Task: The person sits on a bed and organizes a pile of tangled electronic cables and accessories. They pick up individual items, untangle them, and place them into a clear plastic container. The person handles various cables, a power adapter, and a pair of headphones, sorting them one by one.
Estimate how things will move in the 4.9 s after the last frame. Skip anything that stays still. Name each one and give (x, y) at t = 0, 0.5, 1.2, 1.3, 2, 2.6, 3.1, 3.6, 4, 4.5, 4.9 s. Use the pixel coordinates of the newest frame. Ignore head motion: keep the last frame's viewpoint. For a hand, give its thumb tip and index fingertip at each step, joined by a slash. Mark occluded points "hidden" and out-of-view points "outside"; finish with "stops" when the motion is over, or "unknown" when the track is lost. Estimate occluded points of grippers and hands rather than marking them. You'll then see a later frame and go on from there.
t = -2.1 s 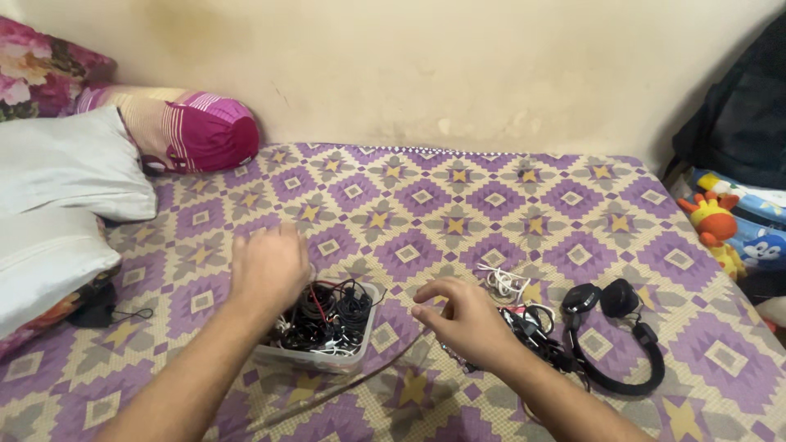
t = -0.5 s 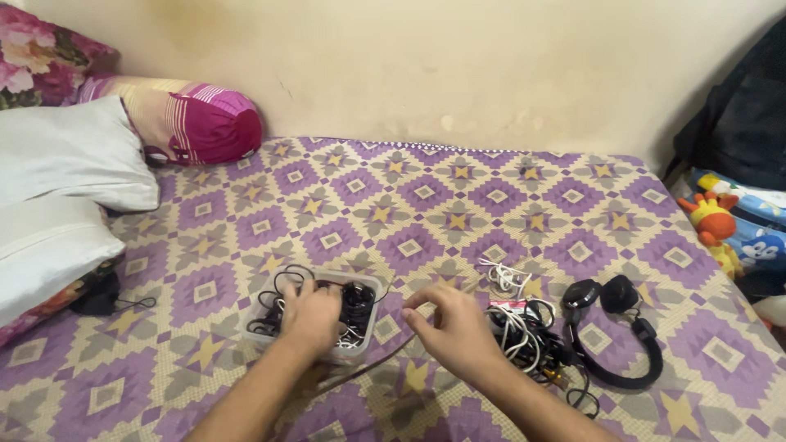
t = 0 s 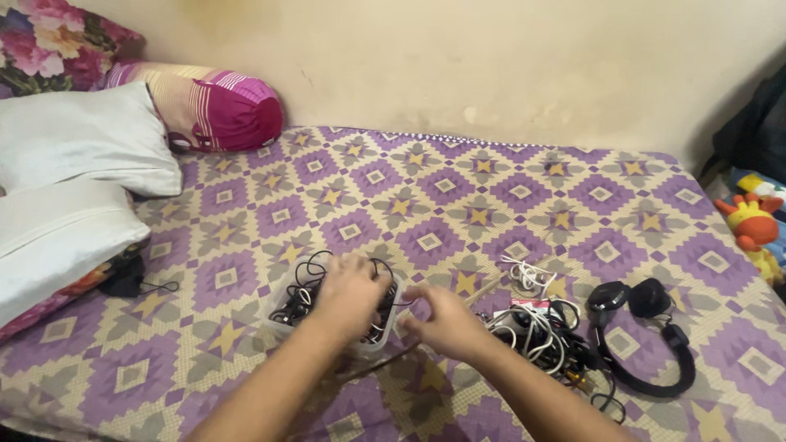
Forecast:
thin black cable: (376, 273) (412, 267) hidden hidden hidden hidden hidden hidden hidden hidden hidden
dark brown cable: hidden hidden hidden hidden (433, 287) (561, 235) (598, 312) (610, 339) stops
short black cable: hidden hidden hidden hidden hidden hidden hidden (418, 291) (541, 241) (561, 300) (561, 300)
left hand: (372, 317)/(379, 279) (403, 266)/(406, 255) (373, 302)/(383, 290) (364, 314)/(382, 295) (473, 248)/(453, 223) (505, 286)/(499, 289) (458, 288)/(459, 278) (409, 306)/(401, 298) (527, 281)/(526, 252) (353, 312)/(329, 288) (360, 297)/(350, 287)
right hand: (401, 321)/(405, 297) (409, 309)/(419, 269) (527, 334)/(551, 311) (503, 324)/(521, 301) (420, 284)/(419, 249) (546, 233)/(548, 223) (578, 319)/(598, 298) (437, 329)/(443, 291) (534, 281)/(544, 256) (456, 299)/(468, 277) (387, 314)/(396, 295)

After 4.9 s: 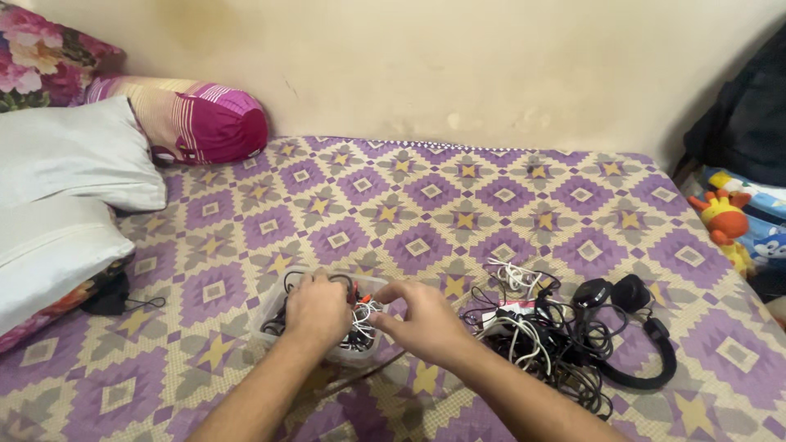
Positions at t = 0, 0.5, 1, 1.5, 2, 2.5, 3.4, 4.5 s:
clear plastic container: (319, 319) (319, 319) (319, 319) (319, 319) (357, 333) stops
red cable: (340, 293) (337, 282) (497, 266) (509, 287) (520, 305) (520, 305) hidden hidden
thick dark gray cable: hidden hidden (349, 298) (349, 298) (349, 298) (378, 282) (396, 260) (574, 264)
left hand: (347, 304)/(337, 294) (333, 294)/(339, 273) (491, 266)/(495, 254) (348, 286)/(313, 257) (325, 295)/(322, 287) (382, 286)/(383, 276) (323, 289)/(327, 287) (508, 251)/(508, 267)
right hand: (374, 320)/(382, 301) (407, 312)/(411, 297) (483, 276)/(487, 250) (486, 325)/(486, 281) (406, 313)/(410, 294) (378, 314)/(386, 270) (462, 215)/(446, 219) (594, 296)/(602, 282)

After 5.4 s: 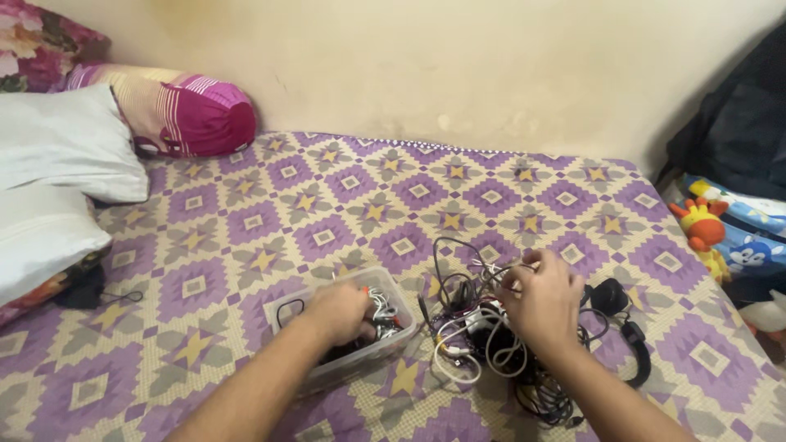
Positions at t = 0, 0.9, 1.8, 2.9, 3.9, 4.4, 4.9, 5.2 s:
thin black cord: (364, 324) (478, 245) hidden hidden hidden hidden hidden hidden
thin white cable: (382, 307) (382, 307) (376, 271) (502, 276) hidden hidden hidden hidden
coiled light gray cable: hidden hidden hidden (383, 302) (463, 291) (462, 296) (460, 303) (460, 303)
orange cable: (395, 319) (395, 319) (395, 319) (395, 319) (395, 319) (395, 309) (469, 241) (533, 292)
left hand: (366, 337)/(364, 317) (467, 252)/(459, 241) (378, 275)/(371, 269) (384, 295)/(385, 289) (427, 276)/(428, 264) (357, 298)/(358, 296) (430, 250)/(431, 232) (344, 292)/(350, 281)
right hand: (498, 295)/(509, 285) (483, 255)/(473, 262) (397, 306)/(397, 265) (495, 291)/(500, 283) (478, 289)/(474, 266) (418, 302)/(417, 282) (484, 248)/(480, 239) (529, 285)/(539, 272)

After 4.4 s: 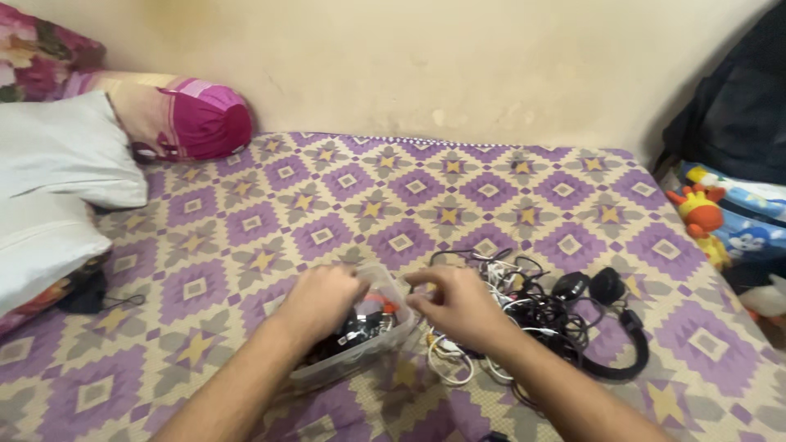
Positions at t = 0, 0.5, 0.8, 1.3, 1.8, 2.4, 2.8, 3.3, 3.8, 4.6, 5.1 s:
orange cable: (382, 304) (448, 233) (522, 282) (525, 266) stops
small white cable: hidden hidden hidden (325, 305) (455, 238) (471, 284) (479, 276) (479, 276) hidden hidden hidden
black power adapter: (329, 332) (329, 332) hidden hidden hidden hidden (332, 317) (334, 281) (437, 202) (247, 203) (192, 172)
left hand: (351, 295)/(352, 294) (419, 245)/(420, 227) (339, 290)/(345, 278) (336, 313)/(333, 310) (452, 238)/(456, 226) (375, 287)/(382, 273) (325, 326)/(338, 307) (344, 293)/(330, 268) (407, 192)/(429, 193) (231, 197)/(260, 201) (178, 166)/(205, 172)
right hand: (411, 297)/(410, 277) (474, 241)/(470, 232) (521, 276)/(532, 263) (412, 286)/(415, 280) (448, 256)/(451, 223) (457, 294)/(460, 276) (378, 317)/(381, 307) (384, 307)/(383, 296) (464, 268)/(458, 268) (367, 295)/(368, 289) (386, 310)/(386, 303)

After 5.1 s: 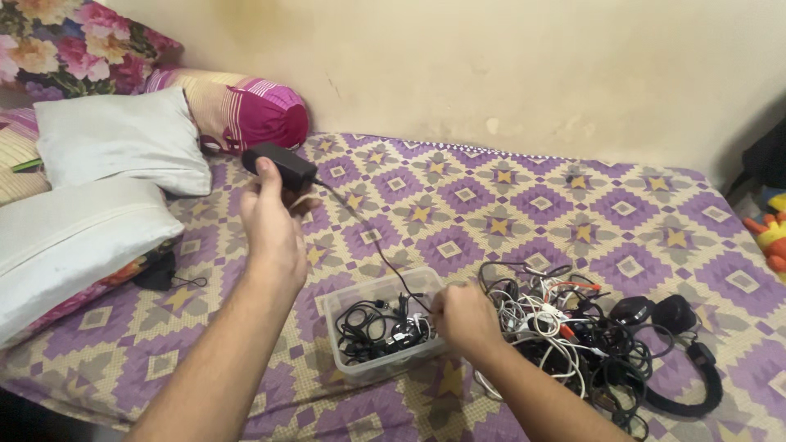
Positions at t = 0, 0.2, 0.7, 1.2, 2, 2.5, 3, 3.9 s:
black power adapter: (280, 167) (309, 174) (473, 233) (614, 309) (600, 310) stops
coiled white cable: hidden hidden hidden hidden (376, 334) (438, 284) (534, 315) (538, 318)
silver bundled cable: hidden hidden hidden hidden hidden (438, 326) (429, 323) (416, 319)
left hand: (259, 160)/(280, 168) (288, 169)/(308, 174) (467, 234)/(456, 223) (574, 319)/(566, 285) (353, 343)/(351, 334) (446, 258)/(444, 260) (523, 303)/(522, 290) (390, 334)/(391, 328)
right hand: (434, 316)/(434, 309) (423, 268)/(422, 269) (475, 236)/(464, 242) (638, 328)/(638, 317) (375, 351)/(376, 337) (443, 276)/(432, 265) (573, 302)/(591, 289) (456, 321)/(461, 316)

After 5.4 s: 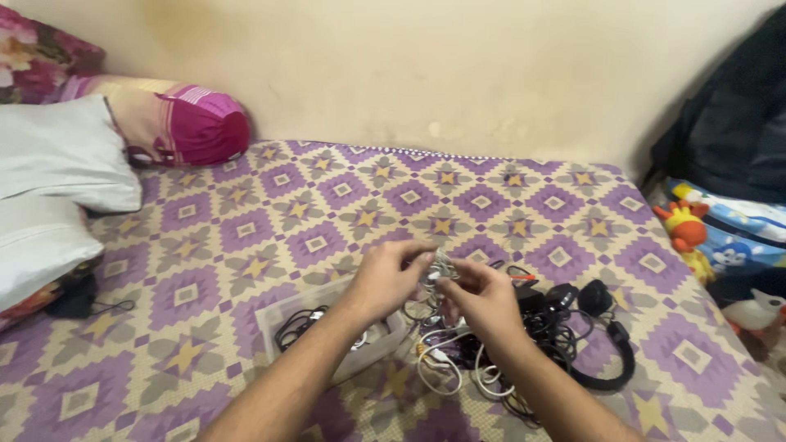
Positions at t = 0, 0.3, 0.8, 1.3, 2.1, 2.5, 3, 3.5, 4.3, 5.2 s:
silver bundled cable: (441, 270) (517, 295) (518, 287) stops
white earphones: hidden hidden (346, 314) (420, 258) (490, 310) hidden hidden hidden hidden hidden
short white connector cable: hidden hidden hidden hidden (349, 310) (359, 306) (465, 298) (466, 310) hidden hidden
black two-pin power cord: (297, 329) (297, 329) (297, 329) (297, 329) (297, 329) (297, 329) (297, 329) (297, 329) (352, 268) (368, 231)
left hand: (427, 260)/(431, 251) (380, 309)/(381, 302) (352, 331)/(347, 322) (429, 253)/(418, 256) (345, 330)/(344, 325) (352, 313)/(346, 310) (421, 294)/(425, 286) (363, 340)/(356, 327) (364, 243)/(356, 249) (325, 154)/(341, 164)
right hand: (441, 284)/(439, 267) (508, 300)/(528, 284) (443, 306)/(449, 305) (405, 304)/(406, 267) (499, 314)/(515, 316) (436, 317)/(439, 310) (487, 293)/(484, 273) (453, 316)/(457, 298) (399, 321)/(406, 269) (439, 254)/(434, 258)

